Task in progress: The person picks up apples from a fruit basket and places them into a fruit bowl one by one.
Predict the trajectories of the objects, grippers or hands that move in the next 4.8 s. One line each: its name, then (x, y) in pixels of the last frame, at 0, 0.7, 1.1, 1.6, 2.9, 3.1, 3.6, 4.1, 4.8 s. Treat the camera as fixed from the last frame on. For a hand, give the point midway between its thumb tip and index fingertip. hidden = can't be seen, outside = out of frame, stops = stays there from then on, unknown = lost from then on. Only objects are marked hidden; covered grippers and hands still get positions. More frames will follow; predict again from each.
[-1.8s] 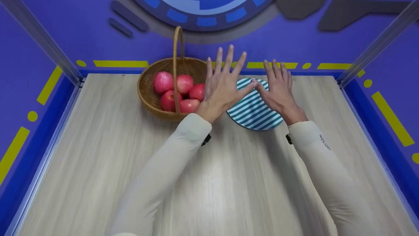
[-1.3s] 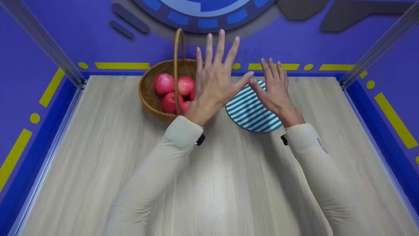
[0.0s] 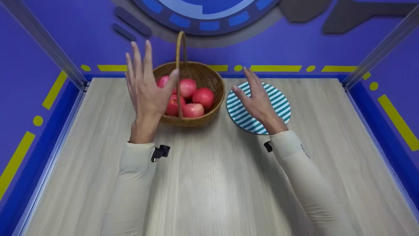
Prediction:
left hand: (165, 59) (153, 86) (153, 95) (153, 102) (159, 102) (160, 102) (161, 101) (159, 98) (158, 95)
right hand: (240, 80) (229, 89) (222, 91) (219, 94) (226, 96) (228, 96) (229, 97) (229, 99) (230, 101)

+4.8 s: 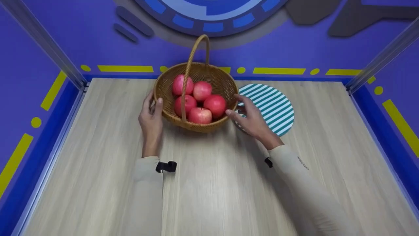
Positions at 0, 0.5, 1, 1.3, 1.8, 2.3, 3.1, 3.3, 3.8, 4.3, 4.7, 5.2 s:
red apple: (215, 106) (215, 106) (215, 106) (215, 106) (210, 105) (208, 106) (208, 98) (207, 96) (212, 92) (218, 89) (227, 82) (241, 72)
right hand: (233, 104) (237, 91) (227, 97) (221, 100) (213, 106) (212, 109) (213, 101) (214, 98) (221, 93) (229, 89) (239, 83) (254, 75)

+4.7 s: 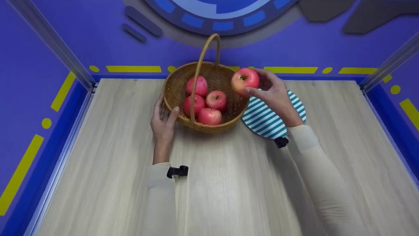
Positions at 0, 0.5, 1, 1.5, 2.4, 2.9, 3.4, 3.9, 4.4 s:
red apple: (245, 82) (261, 72) (270, 72) (269, 78) (270, 85) (267, 88) stops
right hand: (251, 82) (266, 74) (275, 75) (275, 80) (276, 87) stops

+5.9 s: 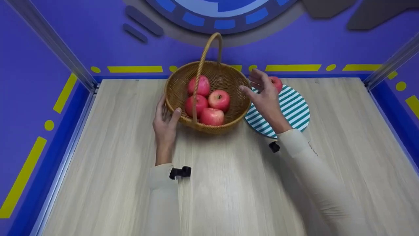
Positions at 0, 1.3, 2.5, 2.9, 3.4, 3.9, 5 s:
pale red apple: (219, 100) (219, 100) (219, 100) (219, 100) (222, 100) (222, 100) (225, 89)
right hand: (248, 81) (231, 92) (228, 102) (226, 102) (223, 100) (222, 101) (229, 90)

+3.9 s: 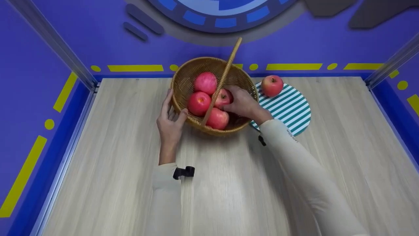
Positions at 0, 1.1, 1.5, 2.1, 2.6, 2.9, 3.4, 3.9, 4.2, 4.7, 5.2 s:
pale red apple: (223, 99) (225, 87) (234, 86) (246, 87) (250, 89) (252, 90) (254, 90) (270, 88) (273, 89) (272, 92) (268, 97)
right hand: (222, 100) (230, 89) (239, 87) (250, 88) (255, 90) (256, 91) (260, 91) (275, 89) (278, 89) (276, 93) (271, 98)

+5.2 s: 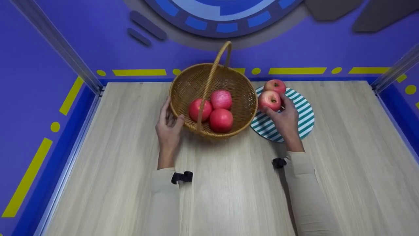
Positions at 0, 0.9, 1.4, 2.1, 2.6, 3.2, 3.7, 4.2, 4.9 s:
right hand: (274, 102) (269, 106) (266, 106) (269, 106) (276, 101) (275, 97) (267, 98) (246, 105) (228, 111)

